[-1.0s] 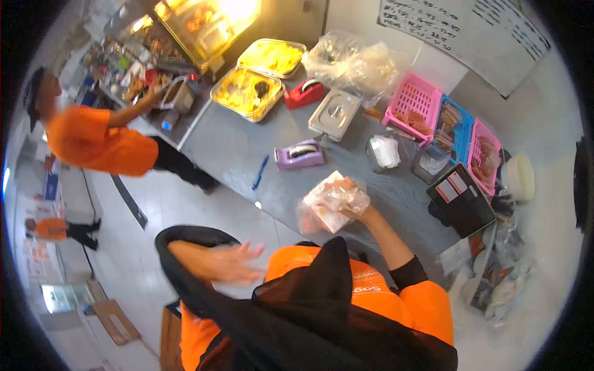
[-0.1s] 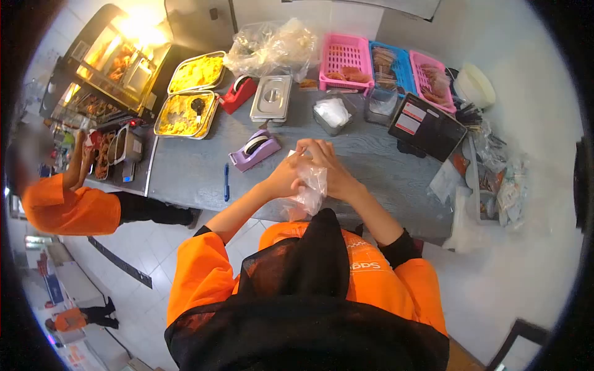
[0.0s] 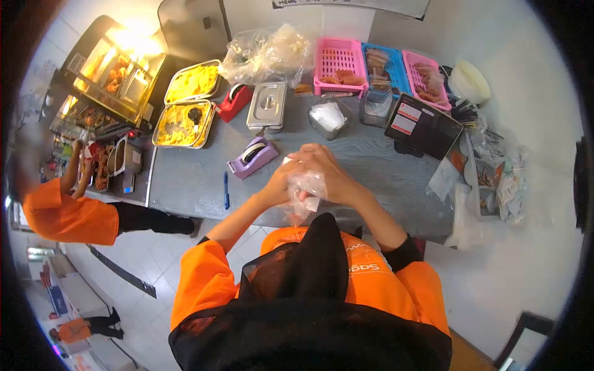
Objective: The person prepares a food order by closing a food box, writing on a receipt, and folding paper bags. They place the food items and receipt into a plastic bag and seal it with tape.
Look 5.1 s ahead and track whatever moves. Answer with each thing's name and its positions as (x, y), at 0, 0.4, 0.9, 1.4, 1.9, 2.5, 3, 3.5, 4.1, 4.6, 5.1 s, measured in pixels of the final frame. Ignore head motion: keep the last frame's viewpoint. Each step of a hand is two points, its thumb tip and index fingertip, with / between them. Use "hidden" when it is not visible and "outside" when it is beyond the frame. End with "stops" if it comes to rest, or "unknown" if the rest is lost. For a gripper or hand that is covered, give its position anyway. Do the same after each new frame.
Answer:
clear plastic bag with food box: (303, 192) (298, 182) (315, 170) (364, 126) (323, 176) (316, 186) (312, 187) (313, 189) (312, 191) (305, 191) (314, 180)
left hand: (307, 193)/(310, 172) (307, 202)/(307, 154) (326, 169)/(337, 145) (299, 34)/(310, 60) (299, 177)/(299, 162) (309, 190)/(308, 194) (305, 196)/(303, 195) (308, 203)/(305, 194) (302, 203)/(307, 186) (296, 189)/(298, 191) (311, 207)/(296, 203)
right hand: (299, 200)/(297, 159) (295, 193)/(288, 170) (359, 187)/(373, 159) (401, 172)/(415, 120) (358, 116)/(356, 114) (366, 104)/(366, 105) (369, 96)/(371, 97) (368, 94)/(371, 96) (317, 179)/(316, 175) (317, 199)/(313, 194) (330, 197)/(326, 190)

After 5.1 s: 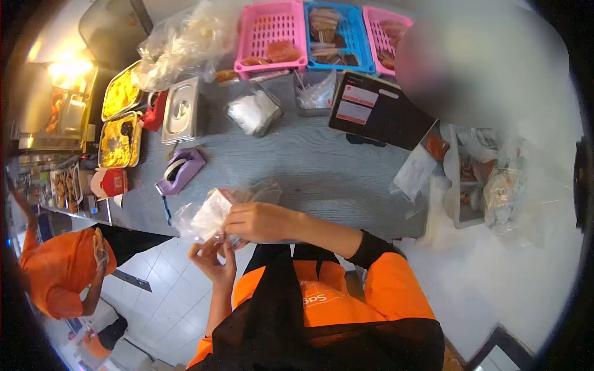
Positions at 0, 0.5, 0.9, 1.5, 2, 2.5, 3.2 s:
clear plastic bag with food box: (221, 215) (219, 215) (212, 223) (209, 230) (191, 282) (162, 310) (170, 313)
purple tape dispenser: (180, 172) (180, 172) (180, 172) (180, 172) (180, 172) (166, 170) (170, 173)
left hand: (226, 241)/(205, 243) (224, 233)/(221, 230) (224, 235)/(218, 230) (219, 232)/(209, 232) (192, 294)/(187, 287) (167, 319)/(164, 315) (173, 322)/(170, 318)
right hand: (237, 238)/(232, 230) (234, 225)/(230, 217) (231, 224)/(224, 220) (228, 219)/(226, 211) (186, 163)/(192, 163) (176, 182)/(180, 181) (175, 178)/(179, 163)

